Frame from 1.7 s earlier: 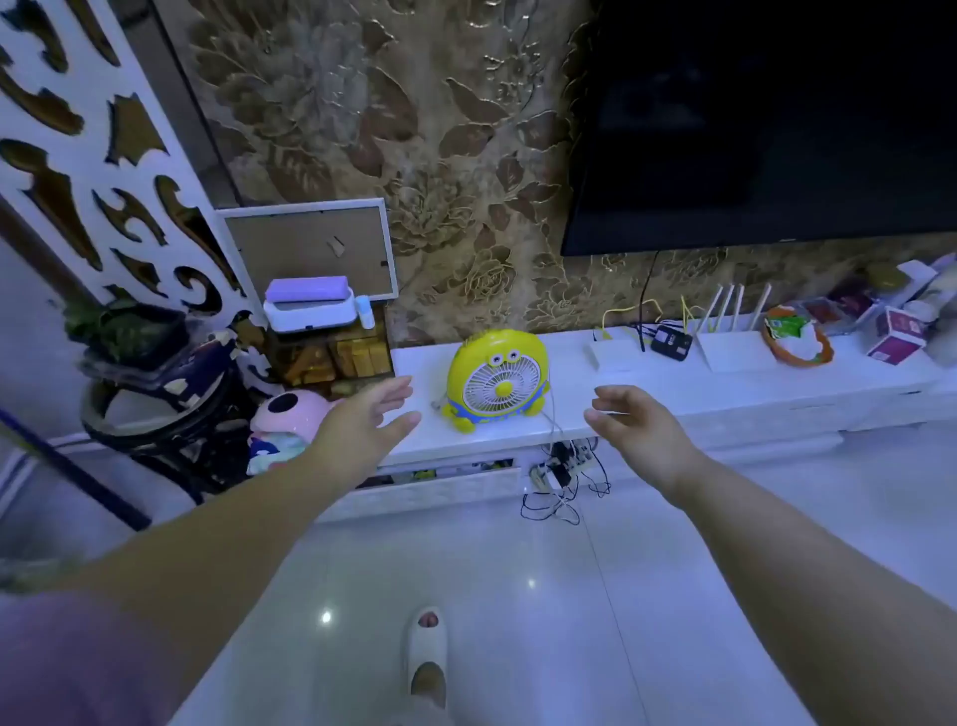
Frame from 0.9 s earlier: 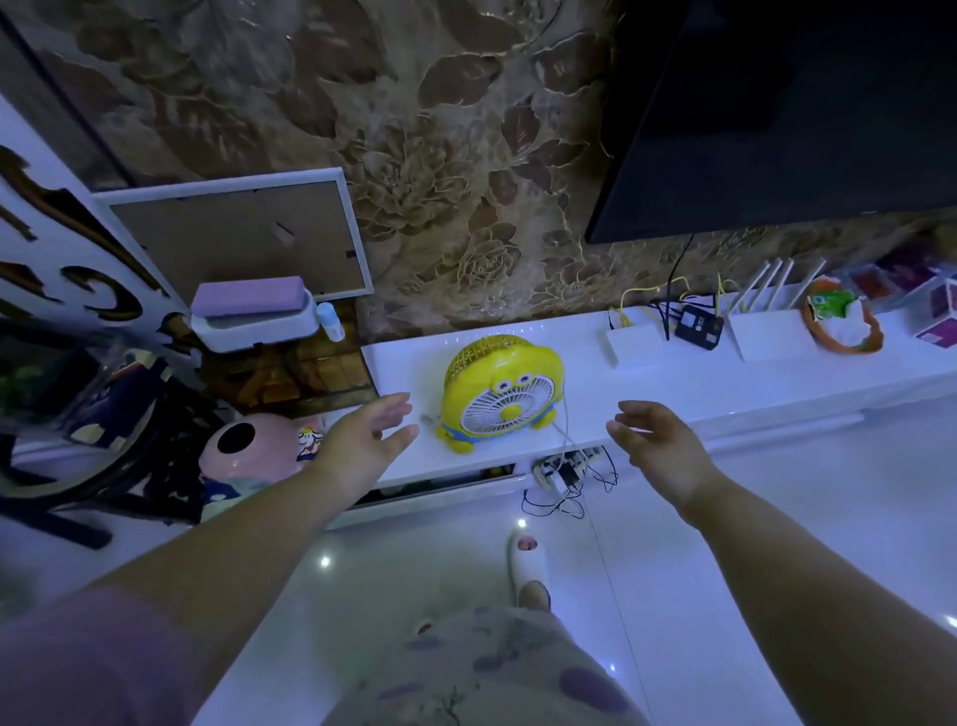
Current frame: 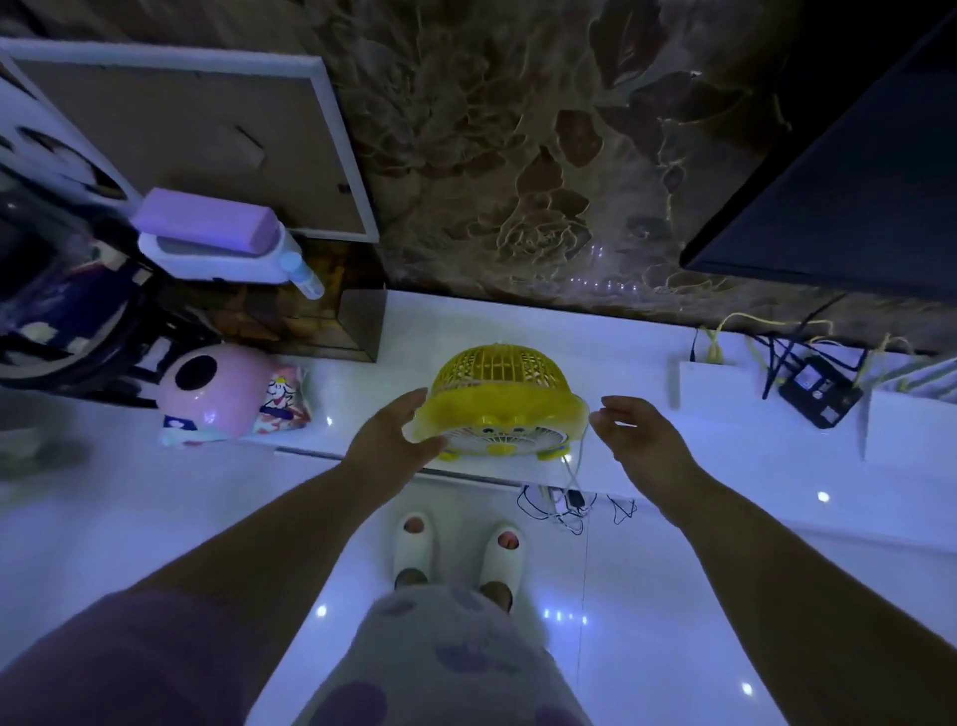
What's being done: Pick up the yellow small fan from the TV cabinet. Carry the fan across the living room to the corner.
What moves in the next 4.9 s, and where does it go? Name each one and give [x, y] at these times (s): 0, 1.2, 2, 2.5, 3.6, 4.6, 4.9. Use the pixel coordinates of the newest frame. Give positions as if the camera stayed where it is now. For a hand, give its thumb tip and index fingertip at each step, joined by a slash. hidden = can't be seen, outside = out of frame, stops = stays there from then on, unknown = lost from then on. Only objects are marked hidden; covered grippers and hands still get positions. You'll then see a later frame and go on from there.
yellow and blue small fan: [498, 404] [507, 419] [495, 415] [482, 349] [457, 16] outside outside
gray fan power cord: [576, 470] hidden [570, 472] [547, 473] [509, 449] outside outside
left hand: [447, 439]/[430, 389] [447, 444]/[433, 407] [433, 431]/[424, 411] [383, 361]/[389, 338] outside unknown
right hand: [590, 413]/[597, 398] [552, 444]/[569, 411] [548, 429]/[563, 408] [558, 359]/[557, 344] unknown

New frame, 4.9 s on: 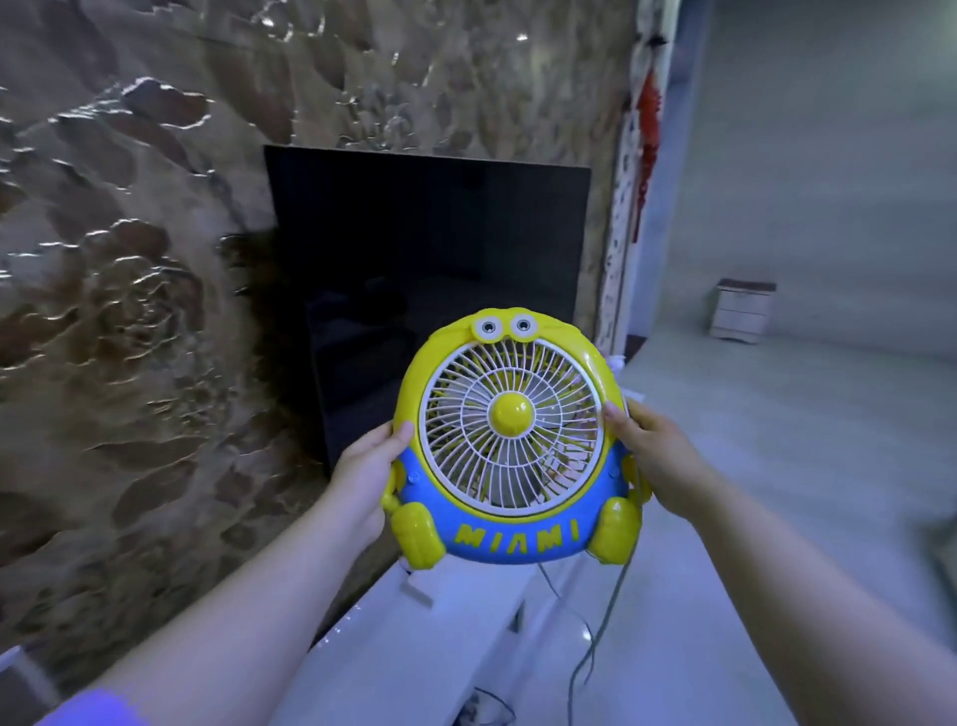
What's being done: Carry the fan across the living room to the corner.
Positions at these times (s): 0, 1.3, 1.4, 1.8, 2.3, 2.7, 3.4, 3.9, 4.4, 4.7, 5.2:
yellow and blue small fan: [511, 434] [919, 423] [929, 421] [905, 391] [845, 350] [829, 327] [828, 305] [802, 300] [771, 283] [769, 280] [790, 272]
gray fan power cord: [598, 636] outside outside outside [866, 444] [863, 407] [870, 361] [837, 347] [788, 323] [779, 320] [806, 309]
left hand: [413, 424]/[428, 418] [814, 394]/[820, 392] [825, 390]/[835, 388] [820, 365]/[828, 366] [781, 328]/[789, 329] [773, 313]/[780, 314] [782, 295]/[786, 293] [761, 291]/[766, 292] [738, 272]/[743, 273] [736, 271]/[741, 272] [758, 265]/[762, 267]
right hand: [603, 403]/[585, 401] outside outside outside [928, 348]/[912, 348] [898, 321]/[882, 323] [884, 298]/[870, 300] [850, 294]/[839, 296] [812, 279]/[804, 279] [807, 277]/[800, 278] [827, 267]/[819, 268]

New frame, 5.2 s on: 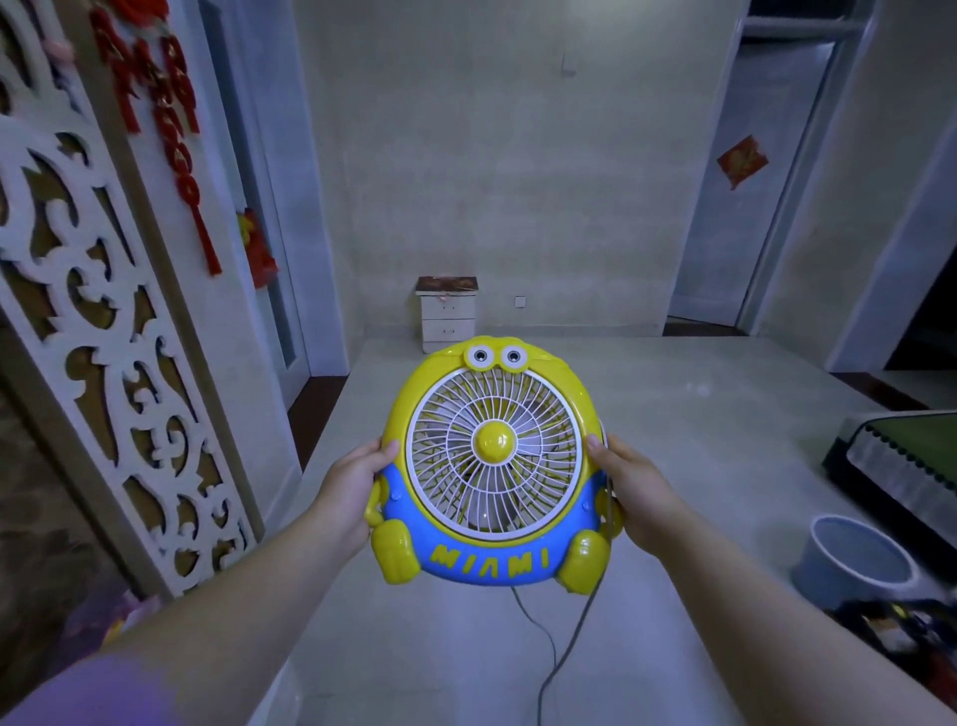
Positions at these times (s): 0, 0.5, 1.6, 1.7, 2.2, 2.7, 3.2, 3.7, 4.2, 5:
yellow and blue small fan: [493, 458] [538, 375] [465, 301] [463, 299] [473, 277] [499, 263] [491, 262] [474, 245] [465, 241] [476, 226]
gray fan power cord: [573, 641] [617, 491] [497, 378] [494, 372] [508, 337] [537, 309] [523, 303] [500, 282] [484, 273] [498, 253]
left hand: [402, 444]/[416, 439] [466, 364]/[476, 359] [418, 292]/[426, 292] [416, 290]/[425, 289] [432, 271]/[440, 273] [463, 260]/[469, 260] [457, 260]/[463, 261] [444, 242]/[449, 243] [437, 235]/[441, 238] [452, 224]/[454, 227]
right hand: [586, 437]/[564, 431] [607, 355]/[590, 354] [512, 288]/[503, 290] [509, 285]/[502, 288] [513, 264]/[505, 266] [533, 250]/[524, 253] [521, 252]/[514, 255] [501, 234]/[496, 237] [490, 233]/[485, 235] [498, 217]/[493, 218]

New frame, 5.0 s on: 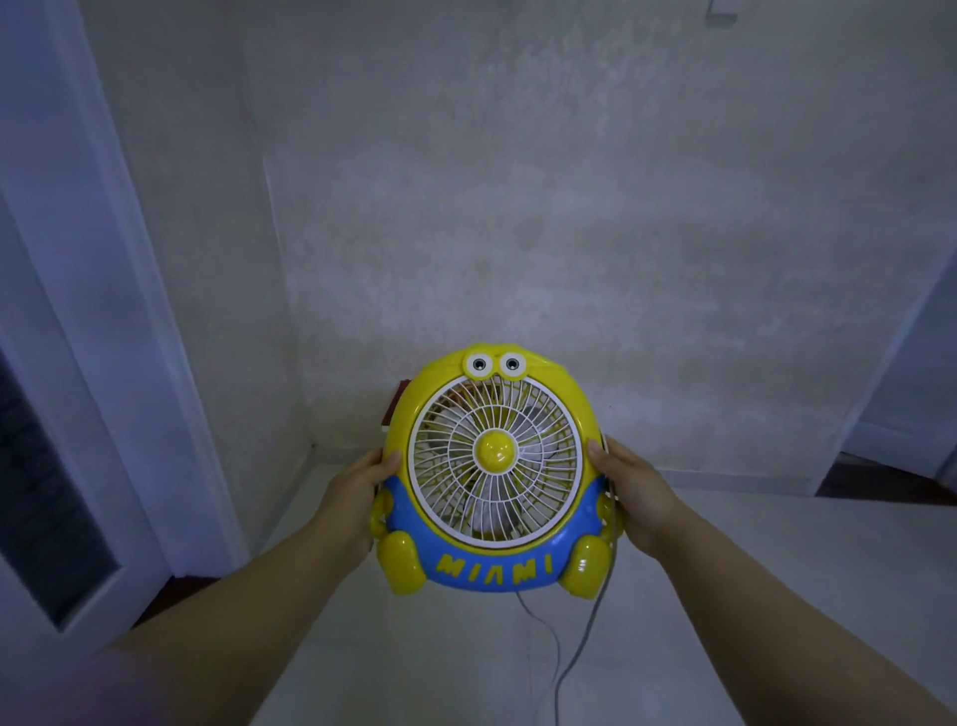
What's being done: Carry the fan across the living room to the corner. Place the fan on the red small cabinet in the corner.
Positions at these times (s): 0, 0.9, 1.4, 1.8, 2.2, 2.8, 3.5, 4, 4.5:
yellow and blue small fan: [495, 466] [478, 382] [460, 351] [467, 339] [486, 318] [493, 307] [487, 308] [497, 309] [482, 322]
gray fan power cord: [585, 636] [535, 470] [494, 422] [501, 402] [519, 372] [532, 355] [511, 345] [511, 337] hidden
left hand: [399, 453]/[411, 448] [416, 373]/[423, 373] [412, 339]/[419, 341] [422, 330]/[428, 333] [442, 313]/[443, 316] [454, 305]/[454, 308] [454, 306]/[455, 309] [473, 310]/[471, 305] [462, 321]/[458, 319]
right hand: [585, 443]/[564, 437] [535, 364]/[523, 364] [509, 340]/[500, 339] [511, 327]/[503, 328] [525, 304]/[516, 305] [527, 292]/[520, 295] [517, 297]/[513, 298] [525, 304]/[522, 303] [504, 323]/[506, 320]

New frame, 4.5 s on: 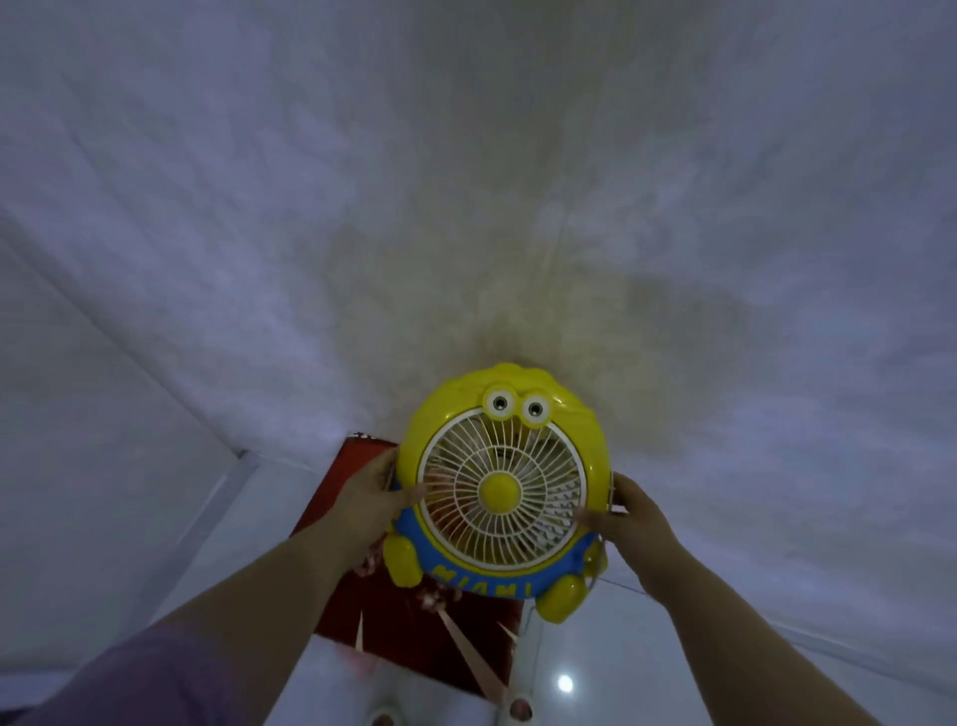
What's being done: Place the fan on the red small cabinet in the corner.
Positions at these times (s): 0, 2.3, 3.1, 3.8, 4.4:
yellow and blue small fan: [501, 485] [399, 547] [390, 542] [406, 549] [417, 549]
gray fan power cord: hidden [489, 543] [462, 540] [487, 570] [509, 598]
left hand: [430, 485]/[428, 451] [331, 579]/[321, 547] [334, 541]/[340, 488] [370, 556]/[377, 489] [411, 567]/[389, 507]
right hand: [572, 511]/[583, 475] [439, 592]/[459, 539] [427, 574]/[453, 519] [454, 580]/[477, 511] [480, 566]/[477, 503]

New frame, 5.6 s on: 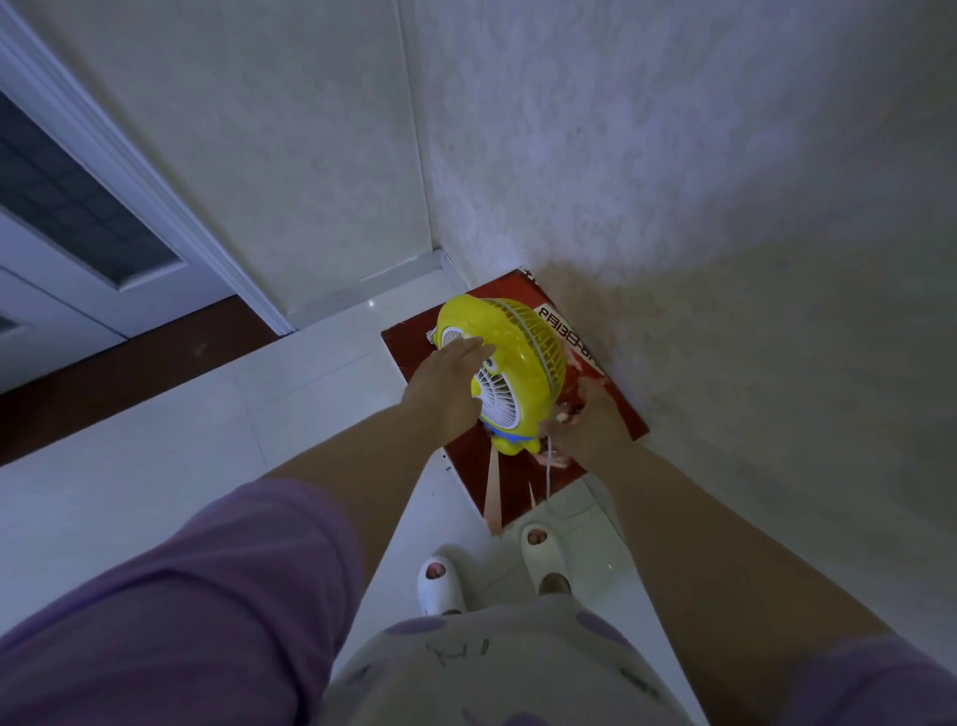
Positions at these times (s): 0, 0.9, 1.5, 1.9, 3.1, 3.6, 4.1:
yellow and blue small fan: [501, 371] [505, 366] [507, 366] [511, 373] [518, 383] stops
gray fan power cord: [549, 472] [565, 454] [581, 450] [596, 447] [583, 326] [591, 301] [600, 273]
left hand: [475, 398]/[489, 338] [509, 363]/[527, 319] [537, 354]/[540, 331] [543, 353]/[544, 331] [516, 279]/[551, 281] [493, 215]/[534, 201] [506, 118]/[555, 99]
right hand: [549, 431]/[564, 394] [518, 411]/[546, 377] [541, 393]/[551, 372] [554, 400]/[558, 368] [581, 330]/[582, 323] [595, 334]/[600, 331] [597, 324]/[596, 324]

